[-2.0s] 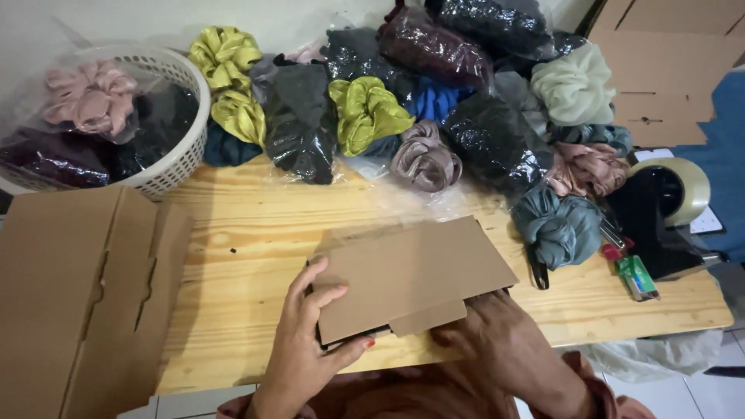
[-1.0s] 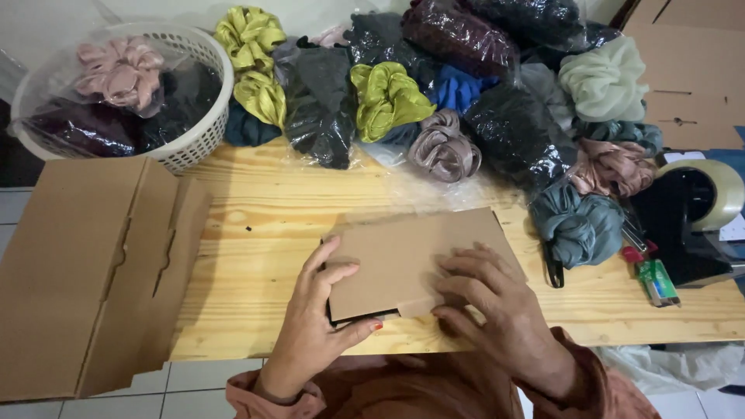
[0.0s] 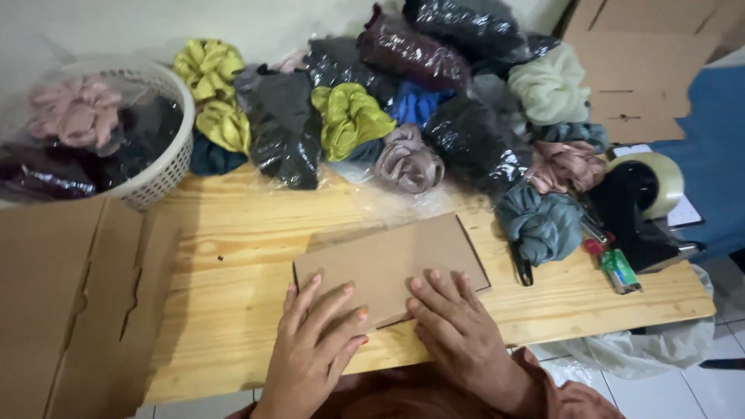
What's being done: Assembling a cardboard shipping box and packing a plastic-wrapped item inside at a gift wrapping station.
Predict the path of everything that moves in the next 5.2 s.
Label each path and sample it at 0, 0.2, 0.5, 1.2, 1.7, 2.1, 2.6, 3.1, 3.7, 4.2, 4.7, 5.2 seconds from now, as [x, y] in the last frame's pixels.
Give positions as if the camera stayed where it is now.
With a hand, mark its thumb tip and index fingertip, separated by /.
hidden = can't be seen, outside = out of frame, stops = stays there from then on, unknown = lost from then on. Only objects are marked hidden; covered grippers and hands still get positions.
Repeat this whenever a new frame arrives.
packed brown cardboard box: [390, 272] [390, 272] [391, 272] [391, 270] [386, 275] [362, 286] [5, 400] outside outside outside [155, 310] [289, 254]
left hand: [365, 338]/[366, 316] [363, 336]/[364, 316] [364, 336]/[375, 317] [372, 327]/[378, 324] [324, 313]/[278, 272] [328, 396]/[221, 290] outside outside outside outside outside [272, 322]/[225, 274]
right hand: [419, 326]/[411, 305] [419, 332]/[408, 302] [417, 321]/[399, 301] [406, 332]/[391, 300] [460, 281]/[466, 238] [438, 274]/[443, 220] [206, 281]/[184, 176] [44, 217]/[29, 160] [131, 163]/[126, 161] outside [249, 190]/[190, 156] [355, 241]/[345, 216]

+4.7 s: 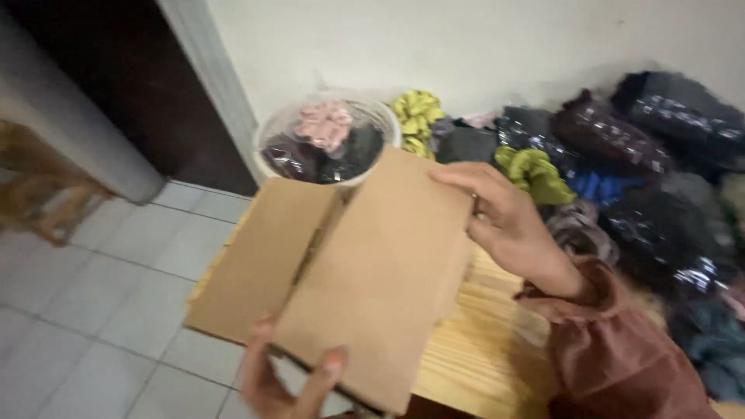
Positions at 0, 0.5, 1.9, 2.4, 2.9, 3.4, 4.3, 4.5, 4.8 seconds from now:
packed brown cardboard box: [378, 279] [451, 276] [455, 273] [458, 272] [457, 270] [457, 269] [449, 281] [435, 272] [288, 243]
left hand: [346, 385]/[300, 345] [421, 327]/[395, 273] [425, 328]/[427, 298] [435, 325]/[436, 319] [449, 332]/[438, 313] [460, 347]/[459, 299] [428, 346]/[403, 278] [408, 366]/[374, 288] [289, 344]/[213, 291]
right hand: [461, 215]/[438, 179] [513, 287]/[508, 262] [486, 311]/[477, 304] [470, 325]/[463, 296] [462, 347]/[459, 289] [482, 329]/[476, 269] [514, 298]/[514, 247] [511, 271]/[505, 214] [372, 202]/[358, 155]

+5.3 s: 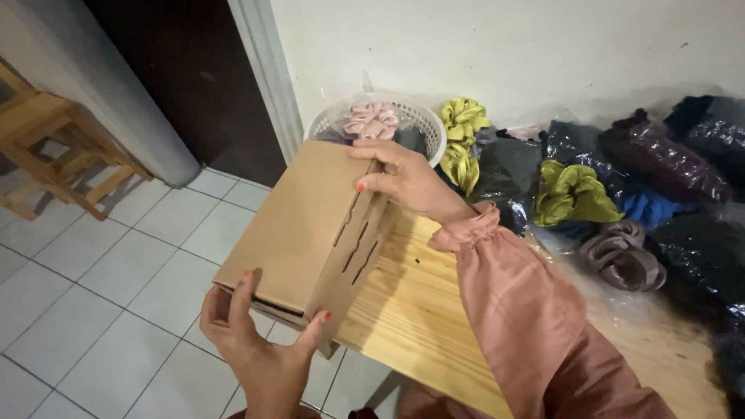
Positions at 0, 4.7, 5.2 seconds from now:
right hand: [360, 183]/[352, 152] outside unknown

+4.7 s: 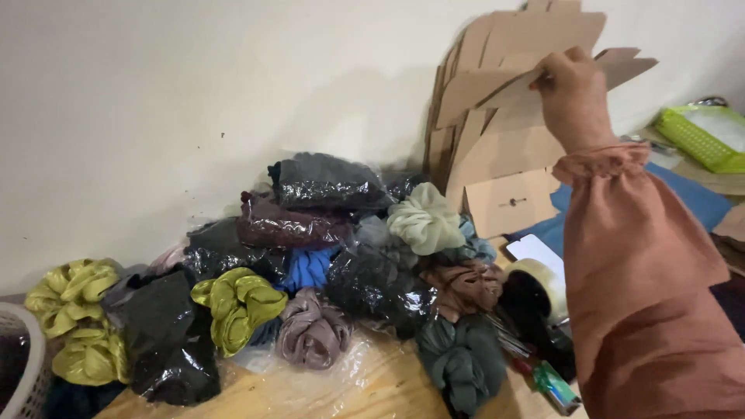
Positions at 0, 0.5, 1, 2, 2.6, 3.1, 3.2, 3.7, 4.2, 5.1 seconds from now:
unfolded die-cut cardboard box blank: [530, 134] [502, 232] outside outside outside outside outside outside outside outside

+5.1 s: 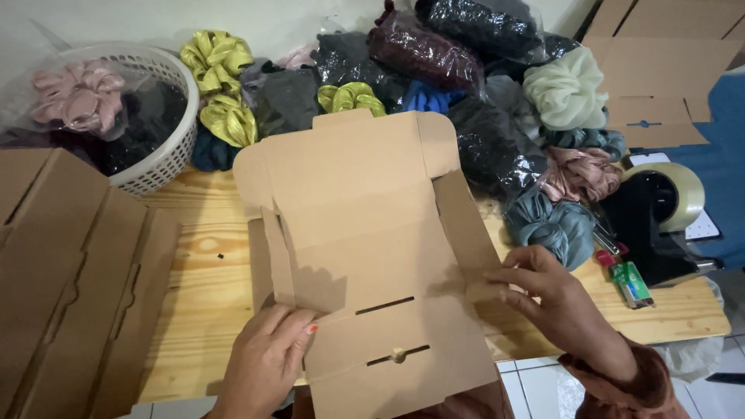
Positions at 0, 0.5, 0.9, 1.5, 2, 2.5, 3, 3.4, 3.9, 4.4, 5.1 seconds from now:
unfolded die-cut cardboard box blank: [367, 250] [367, 249] [366, 248] [367, 248] [367, 248] [369, 249] [368, 250] [365, 243] [363, 238] [362, 234] [364, 230]
left hand: [308, 327]/[317, 316] [306, 326]/[316, 317] [306, 327]/[313, 318] [313, 325]/[321, 314] [317, 327]/[330, 313] outside/[335, 330] outside/[325, 378] [324, 339]/[320, 335] [318, 305]/[317, 295] [355, 333]/[337, 294] [351, 326]/[338, 294]
right hand: [503, 294]/[487, 274] [496, 295]/[489, 285] [489, 327]/[480, 271] [493, 277]/[485, 268] [453, 305]/[429, 287] [446, 364]/[438, 293] [462, 398]/[439, 295] [461, 307]/[437, 271] [436, 336]/[420, 282] [422, 315]/[409, 273] [468, 310]/[434, 240]

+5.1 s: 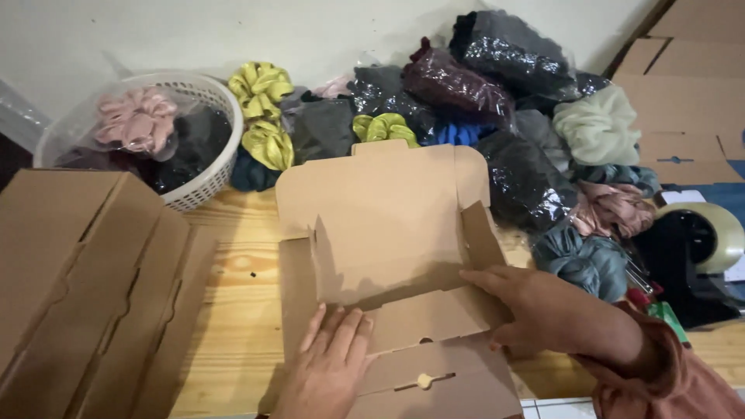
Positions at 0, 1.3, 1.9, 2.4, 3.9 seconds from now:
left hand: [379, 353]/[366, 320] [393, 355]/[367, 304] [388, 344]/[352, 347] [395, 384]/[370, 313] [386, 362]/[370, 312]
right hand: [496, 343]/[461, 269] [503, 328]/[474, 280] [521, 288]/[510, 270] [532, 314]/[517, 303] [505, 309]/[506, 316]

